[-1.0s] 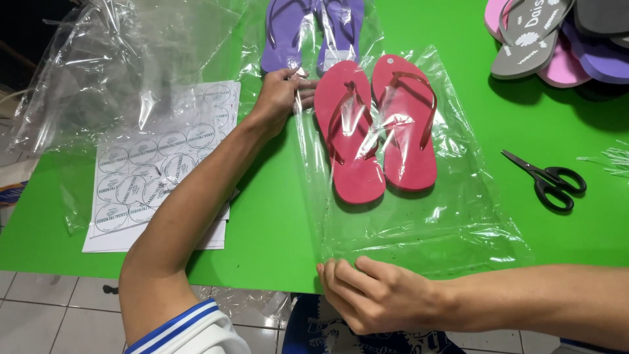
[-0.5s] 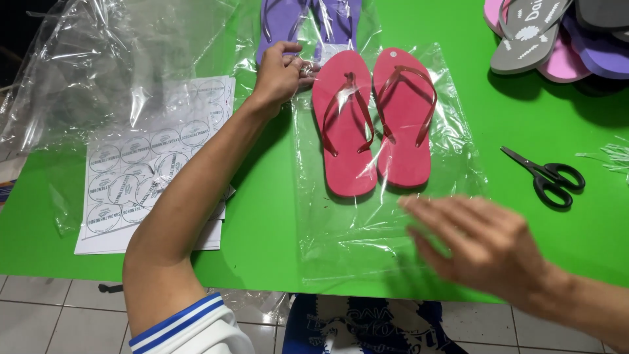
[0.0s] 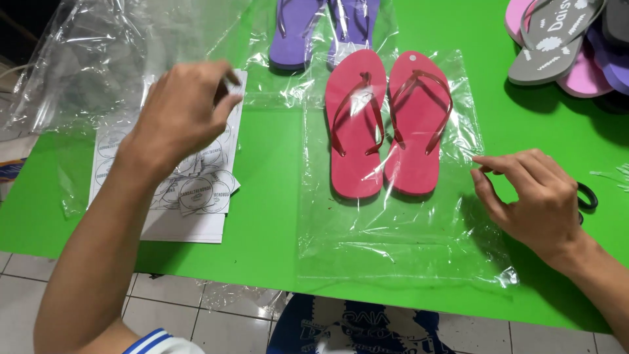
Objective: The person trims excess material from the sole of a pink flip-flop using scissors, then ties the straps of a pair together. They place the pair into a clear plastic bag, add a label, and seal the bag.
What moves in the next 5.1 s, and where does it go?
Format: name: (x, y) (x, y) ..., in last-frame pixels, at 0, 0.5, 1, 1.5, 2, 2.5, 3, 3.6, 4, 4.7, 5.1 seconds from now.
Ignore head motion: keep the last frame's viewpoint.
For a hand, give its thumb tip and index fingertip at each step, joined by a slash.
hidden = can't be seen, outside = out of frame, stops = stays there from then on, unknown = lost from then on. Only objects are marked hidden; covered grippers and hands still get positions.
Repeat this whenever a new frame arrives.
clear plastic bag: (395, 169) (395, 169) (395, 169) (395, 169) (395, 169) (399, 167) (397, 163) (396, 162) (394, 162) (392, 151) (393, 150)
square white paper label: (196, 193) (196, 195) (192, 195) (190, 198) (368, 244) (395, 286) (406, 180) (413, 168) (415, 174) stops
left hand: (237, 102)/(236, 87) (202, 227)/(197, 211) (207, 222)/(204, 204) (180, 216)/(186, 208) (379, 315)/(383, 285) (350, 240)/(378, 215) (379, 201)/(377, 203) (353, 212)/(363, 210) (276, 264)/(328, 220) (307, 241)/(316, 226) (305, 238)/(311, 201)
right hand: (475, 172)/(478, 161) (466, 188)/(468, 176) (465, 192)/(466, 177) (463, 197)/(467, 179) (398, 278)/(401, 273) (420, 306)/(411, 304) (410, 191)/(409, 185) (418, 223)/(412, 206) (531, 234)/(488, 216) (490, 257)/(479, 225) (498, 264)/(489, 217)

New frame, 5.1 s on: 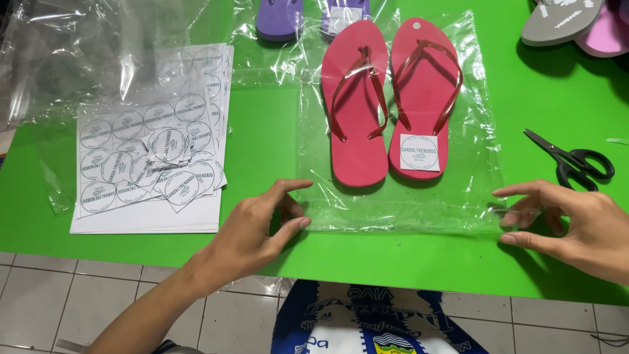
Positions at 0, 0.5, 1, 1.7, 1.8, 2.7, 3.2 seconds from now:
pair of pink flip-flops: (389, 102) (389, 102) (389, 102) (389, 102) (389, 102) (439, 31) outside
clear plastic bag: (396, 128) (398, 129) (400, 130) (404, 125) (403, 125) (443, 59) (438, 7)
square white paper label: (420, 152) (420, 152) (420, 152) (420, 152) (420, 152) (453, 93) (452, 25)
left hand: (306, 226)/(310, 187) (307, 217)/(309, 186) (308, 226)/(305, 205) (343, 222)/(346, 206) (329, 215)/(339, 204) (354, 28)/outside outside
right hand: (508, 243)/(498, 195) (505, 222)/(501, 202) (512, 225)/(511, 204) (459, 224)/(442, 204) (465, 216)/(449, 201) (537, 17)/outside outside

